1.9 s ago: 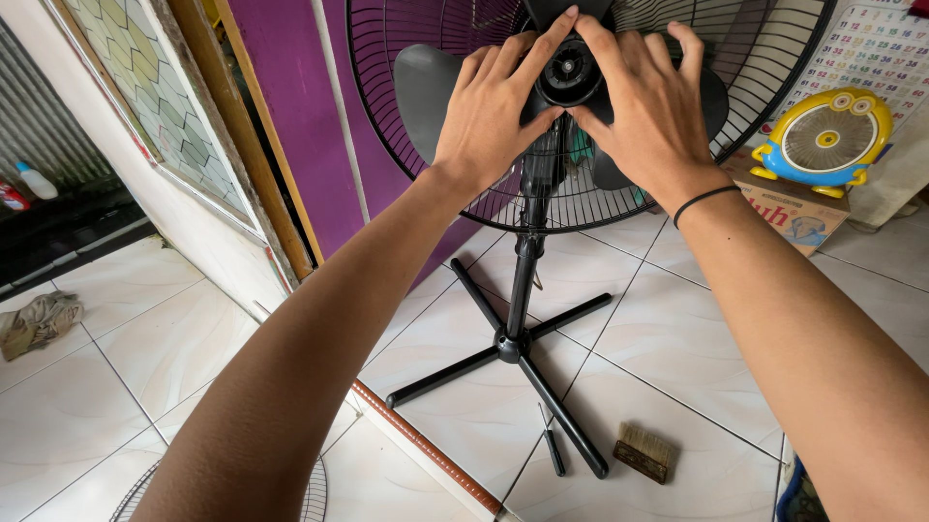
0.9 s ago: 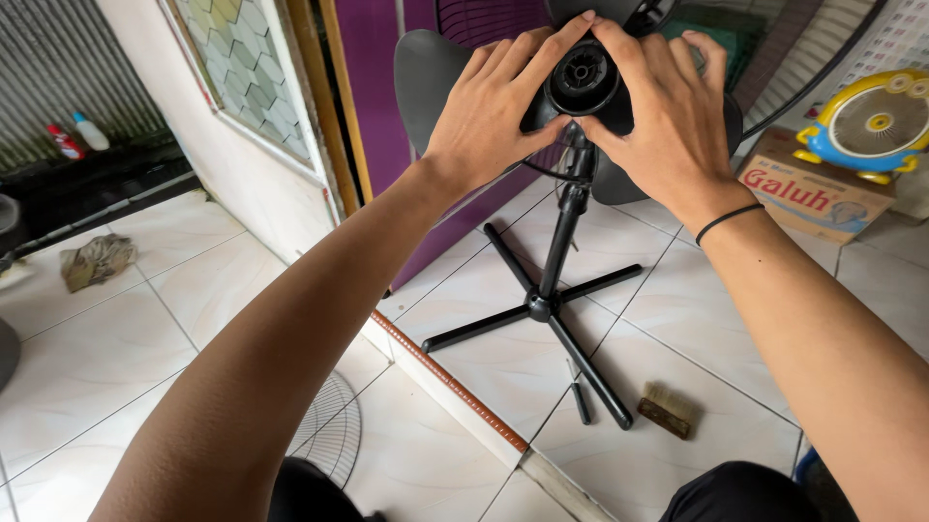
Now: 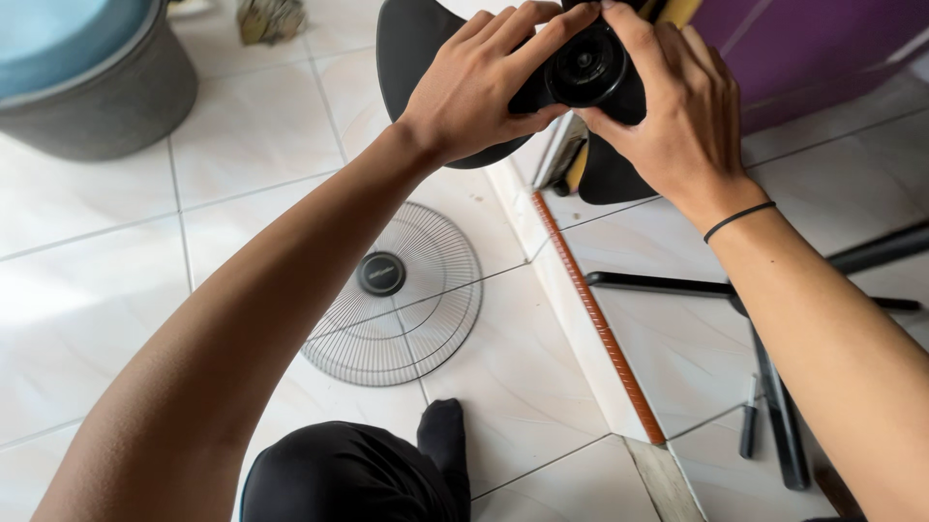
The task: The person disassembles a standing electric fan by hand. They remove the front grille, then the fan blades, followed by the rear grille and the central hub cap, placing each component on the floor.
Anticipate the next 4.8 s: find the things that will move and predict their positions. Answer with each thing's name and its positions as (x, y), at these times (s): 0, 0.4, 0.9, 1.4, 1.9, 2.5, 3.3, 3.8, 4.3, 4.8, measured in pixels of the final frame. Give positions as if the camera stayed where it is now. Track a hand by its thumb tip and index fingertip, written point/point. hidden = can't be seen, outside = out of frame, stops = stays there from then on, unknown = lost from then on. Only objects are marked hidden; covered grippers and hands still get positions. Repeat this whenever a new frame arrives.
black three-blade fan propeller: (585, 64) (368, 155) (367, 253) (371, 243) (478, 353) stops
black standing fan with rear grille: (871, 254) (871, 254) (871, 254) (871, 254) (871, 254) (871, 254) (871, 254) outside outside outside
left hand: (560, 111)/(585, 12) (427, 210)/(418, 147) (392, 301)/(380, 258) (394, 283)/(374, 241) (459, 227)/(451, 194) (700, 240)/(686, 204) outside outside outside outside
right hand: (588, 111)/(615, 11) (436, 208)/(434, 146) (396, 294)/(389, 252) (407, 292)/(399, 243) (470, 244)/(474, 200) (690, 247)/(699, 238) outside outside outside outside

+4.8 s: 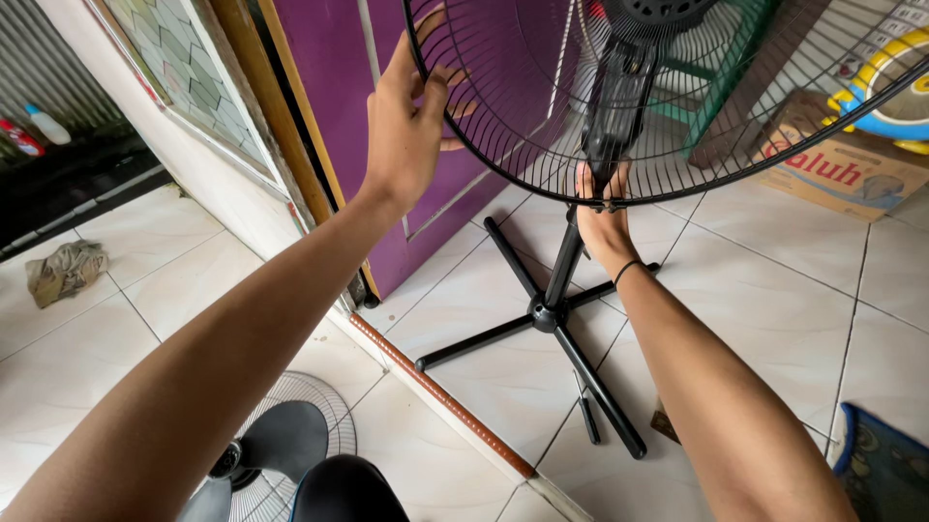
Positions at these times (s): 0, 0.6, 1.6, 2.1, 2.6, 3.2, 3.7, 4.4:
black standing fan with rear grille: (605, 157) (592, 162) (583, 166) stops
left hand: (433, 72)/(430, 5) (421, 64)/(419, 8) (405, 79)/(404, 33) (452, 62)/outside (535, 92)/outside (558, 59)/outside (567, 76)/outside (565, 72)/outside
right hand: (582, 163)/(593, 164) (573, 169)/(583, 161) (559, 194)/(580, 183) (588, 241)/(597, 239) (685, 94)/(715, 50) (589, 28)/outside outside outside

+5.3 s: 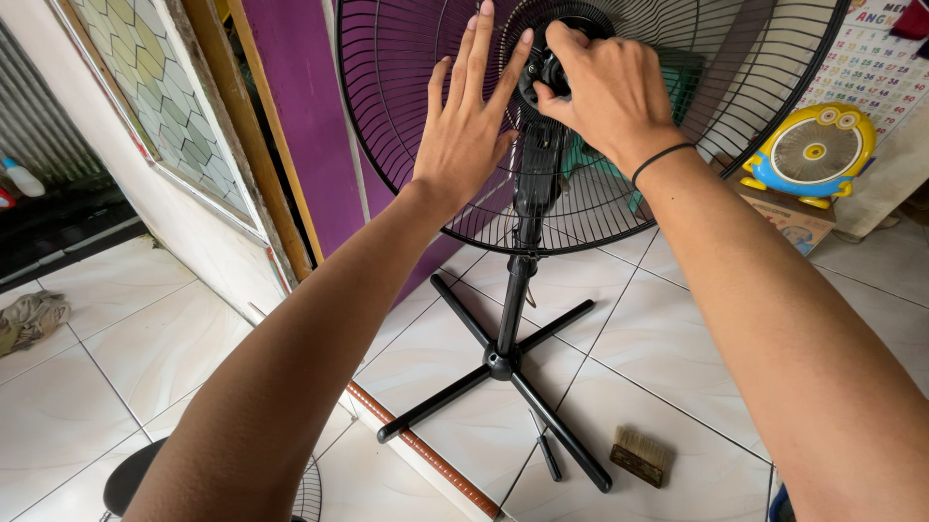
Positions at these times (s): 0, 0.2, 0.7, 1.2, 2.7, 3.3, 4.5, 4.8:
left hand: (514, 130)/(526, 38) (515, 130)/(529, 40) (519, 134)/(533, 43) (530, 108)/(564, 19) (570, 95)/(575, 33) (541, 54)/(570, 43) (568, 93)/(564, 34) (549, 92)/(589, 25)
right hand: (540, 87)/(570, 44) (542, 88)/(571, 46) (563, 96)/(574, 49) (568, 123)/(595, 54) (542, 155)/(594, 66) (546, 164)/(588, 74) stops

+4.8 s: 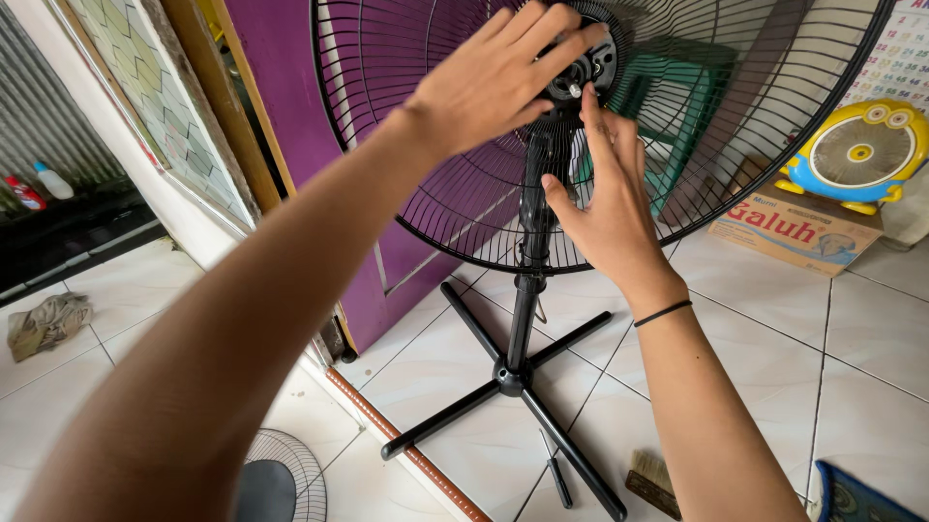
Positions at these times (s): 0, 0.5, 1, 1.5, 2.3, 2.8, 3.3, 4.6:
left hand: (547, 104)/(587, 32) (531, 70)/(582, 38) (550, 107)/(566, 39) (560, 106)/(562, 34) (561, 101)/(550, 33) (540, 126)/(548, 51) (557, 132)/(544, 45) (533, 159)/(507, 69)
right hand: (546, 183)/(591, 86) (547, 183)/(587, 86) (545, 184)/(587, 88) (547, 185)/(590, 88) (554, 175)/(602, 76) (505, 320)/(519, 318) (511, 340)/(533, 314) (549, 111)/(589, 7)

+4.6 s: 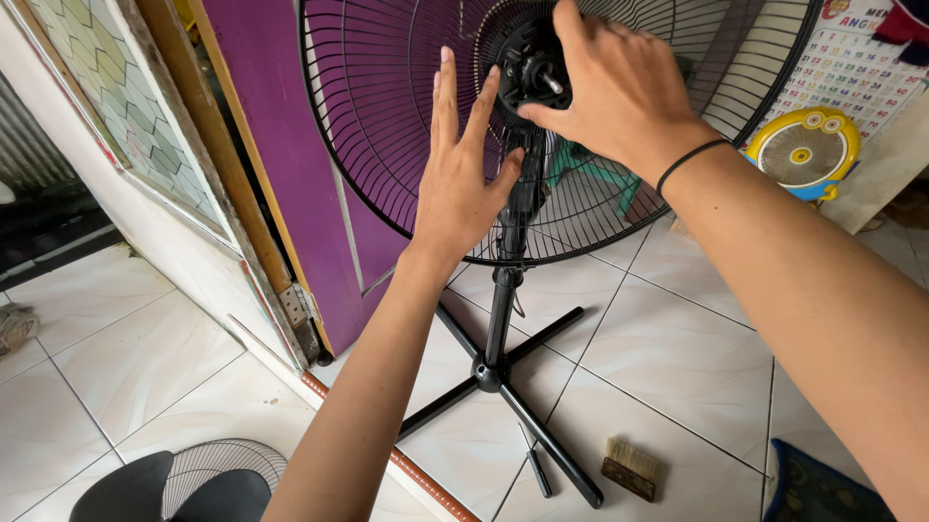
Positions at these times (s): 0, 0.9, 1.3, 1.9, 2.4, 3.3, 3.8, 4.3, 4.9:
left hand: (517, 155)/(494, 68) (511, 156)/(489, 76) (513, 157)/(493, 80) (512, 157)/(498, 84) (516, 151)/(501, 83) (520, 149)/(507, 92) (520, 150)/(505, 94) (516, 140)/(499, 64) (528, 107)/(544, 43)
right hand: (531, 110)/(568, 13) (522, 116)/(557, 21) (515, 94)/(548, 46) (519, 108)/(564, 22) (543, 107)/(541, 55) (547, 109)/(545, 51) (522, 100)/(549, 23) (536, 115)/(551, 46) (509, 156)/(568, 61)

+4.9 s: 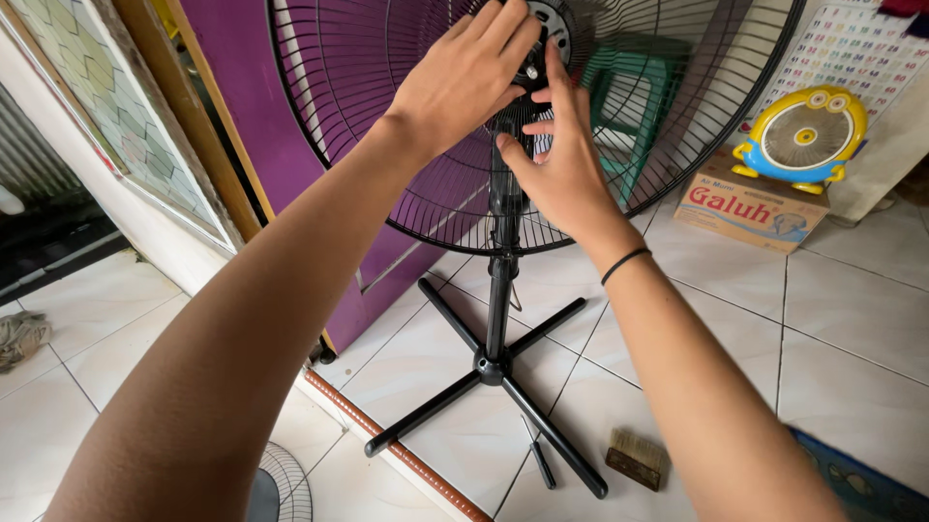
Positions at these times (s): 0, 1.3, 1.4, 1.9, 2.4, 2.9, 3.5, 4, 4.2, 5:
right hand: (499, 146)/(555, 45) (490, 155)/(553, 64) (491, 156)/(554, 65) (493, 161)/(557, 68) (494, 166)/(556, 68) (495, 169)/(558, 72) (492, 178)/(550, 77) (490, 179)/(548, 76) (492, 177)/(551, 75) (499, 171)/(551, 75)

